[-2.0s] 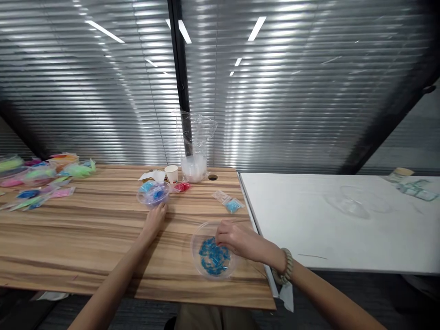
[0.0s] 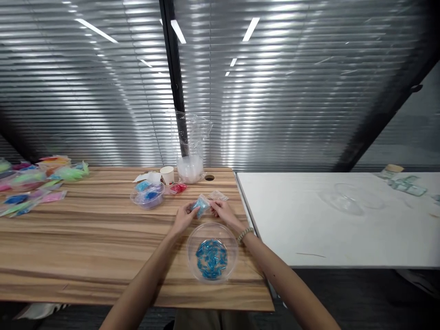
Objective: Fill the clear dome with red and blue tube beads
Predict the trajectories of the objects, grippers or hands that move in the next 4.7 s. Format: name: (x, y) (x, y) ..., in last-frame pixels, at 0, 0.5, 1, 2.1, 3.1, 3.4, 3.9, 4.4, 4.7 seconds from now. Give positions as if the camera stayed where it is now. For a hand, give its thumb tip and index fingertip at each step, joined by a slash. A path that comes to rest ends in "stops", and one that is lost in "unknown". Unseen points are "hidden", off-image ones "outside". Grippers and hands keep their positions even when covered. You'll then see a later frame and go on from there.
small zip bag of light blue beads: (201, 206) (198, 210) (202, 208) (203, 204) (201, 205) (201, 207) (199, 207) (201, 236) (202, 241)
left hand: (201, 208)/(200, 203) (195, 206)/(195, 202) (201, 211)/(206, 208) (201, 208)/(202, 205) (196, 206)/(197, 208) (205, 220)/(203, 198) (204, 216)/(205, 197) (207, 250)/(212, 223) (205, 253)/(211, 232)
right hand: (209, 202)/(212, 210) (201, 210)/(204, 216) (202, 208)/(202, 214) (202, 205)/(206, 205) (204, 208)/(207, 206) (206, 208)/(208, 205) (208, 206)/(208, 204) (216, 233)/(210, 233) (214, 239)/(209, 239)

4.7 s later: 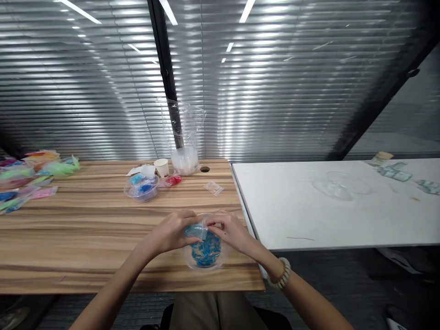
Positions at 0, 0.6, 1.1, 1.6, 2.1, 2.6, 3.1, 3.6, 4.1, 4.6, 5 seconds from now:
small zip bag of light blue beads: (197, 230) (198, 232) (196, 233) (196, 234) (195, 233) (196, 231) (199, 226) (205, 219) (205, 225) (186, 220) (156, 216)
left hand: (200, 242)/(206, 221) (201, 240)/(209, 225) (199, 243)/(206, 228) (197, 243)/(206, 225) (198, 244)/(207, 222) (200, 243)/(206, 222) (200, 238)/(200, 217) (204, 217)/(211, 210) (207, 217)/(207, 220) (185, 205)/(187, 216) (162, 202)/(159, 208)
right hand: (208, 228)/(204, 228) (209, 228)/(205, 230) (209, 230)/(205, 235) (208, 230)/(204, 234) (208, 229)/(204, 232) (212, 229)/(203, 228) (208, 231)/(200, 218) (207, 216)/(210, 212) (208, 216)/(210, 223) (209, 214)/(211, 218) (222, 208)/(220, 213)

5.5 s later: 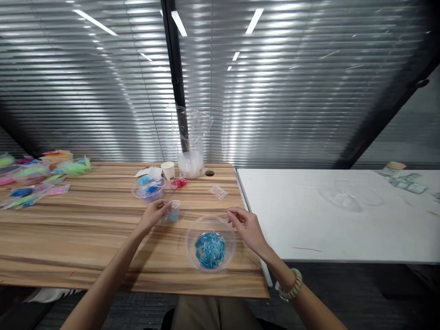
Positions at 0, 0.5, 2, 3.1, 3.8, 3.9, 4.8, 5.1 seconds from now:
small zip bag of light blue beads: (173, 211) (215, 223) (207, 239) (212, 232) (207, 226) (207, 225) (208, 227) (206, 221)
left hand: (174, 203)/(172, 207) (213, 221)/(216, 218) (214, 256)/(221, 222) (206, 244)/(219, 231) (209, 234)/(217, 218) (210, 233)/(217, 217) (210, 237)/(219, 217) (202, 230)/(214, 219)
right hand: (229, 213)/(225, 215) (214, 214)/(210, 228) (218, 237)/(229, 248) (225, 230)/(222, 232) (225, 227)/(214, 223) (226, 225)/(214, 217) (225, 233)/(212, 225) (227, 234)/(212, 226)

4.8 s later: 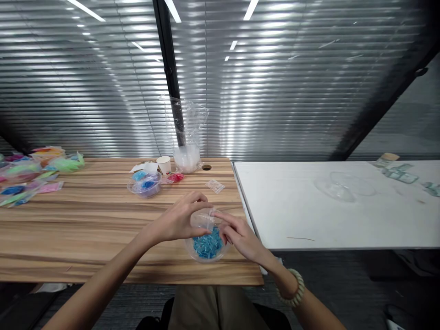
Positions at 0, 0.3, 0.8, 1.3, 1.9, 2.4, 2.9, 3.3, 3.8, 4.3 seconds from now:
small zip bag of light blue beads: (203, 221) (202, 214) (207, 221) (210, 222) (206, 231) (145, 177) (147, 178) (149, 179) (148, 178) (209, 213)
left hand: (206, 230)/(214, 210) (198, 224)/(210, 212) (208, 234)/(218, 210) (210, 213)/(213, 218) (208, 217)/(210, 228) (137, 174)/(140, 171) unknown
right hand: (221, 225)/(208, 218) (223, 227)/(208, 220) (223, 225)/(216, 214) (218, 215)/(215, 223) (215, 220)/(218, 236) (226, 217)/(227, 233) (230, 222)/(231, 237) (231, 223)/(233, 238) (229, 221)/(227, 233) (215, 218)/(216, 222)

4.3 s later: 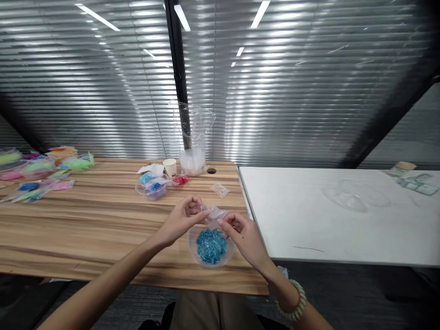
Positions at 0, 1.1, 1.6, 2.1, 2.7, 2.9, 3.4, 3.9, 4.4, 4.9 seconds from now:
small zip bag of light blue beads: (214, 216) (149, 184) hidden hidden hidden hidden hidden hidden hidden hidden
small zip bag of lilac beads: hidden hidden (158, 191) (158, 186) (189, 203) (211, 225) (222, 220) (223, 224) (220, 226) (214, 234)
left hand: (210, 213)/(202, 208) (141, 186)/(143, 186) unknown
right hand: (220, 222)/(221, 226) (222, 229)/(220, 236) (223, 228)/(221, 236) (227, 228)/(225, 236) (223, 224)/(217, 225) (222, 227)/(222, 241) (220, 219)/(217, 230) (222, 223)/(224, 241) (221, 228)/(225, 242) (221, 231)/(230, 245)

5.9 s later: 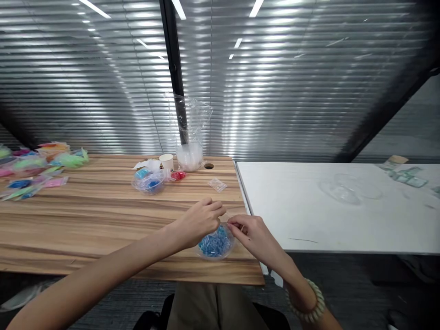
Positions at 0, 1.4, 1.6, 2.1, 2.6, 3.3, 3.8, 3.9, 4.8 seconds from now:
small zip bag of lilac beads: (214, 225) (148, 171) (148, 173) (151, 175) (185, 189) stops
small zip bag of clear pieces: (218, 184) (218, 184) (218, 184) (218, 184) (218, 184) (215, 183) (201, 190) stops
left hand: (212, 228)/(214, 228) (149, 166)/(139, 162) (148, 171)/(141, 172) (146, 170)/(147, 169) (186, 198)/(190, 187) (197, 193)/(200, 189) (204, 195)/(208, 189) (204, 196)/(210, 192) (203, 196)/(210, 194)
right hand: (231, 224)/(228, 234) (237, 219)/(233, 223) (238, 219)/(233, 223) (237, 219)/(233, 223) (237, 205)/(233, 205) (210, 189)/(210, 184) (202, 190)/(200, 192) stops

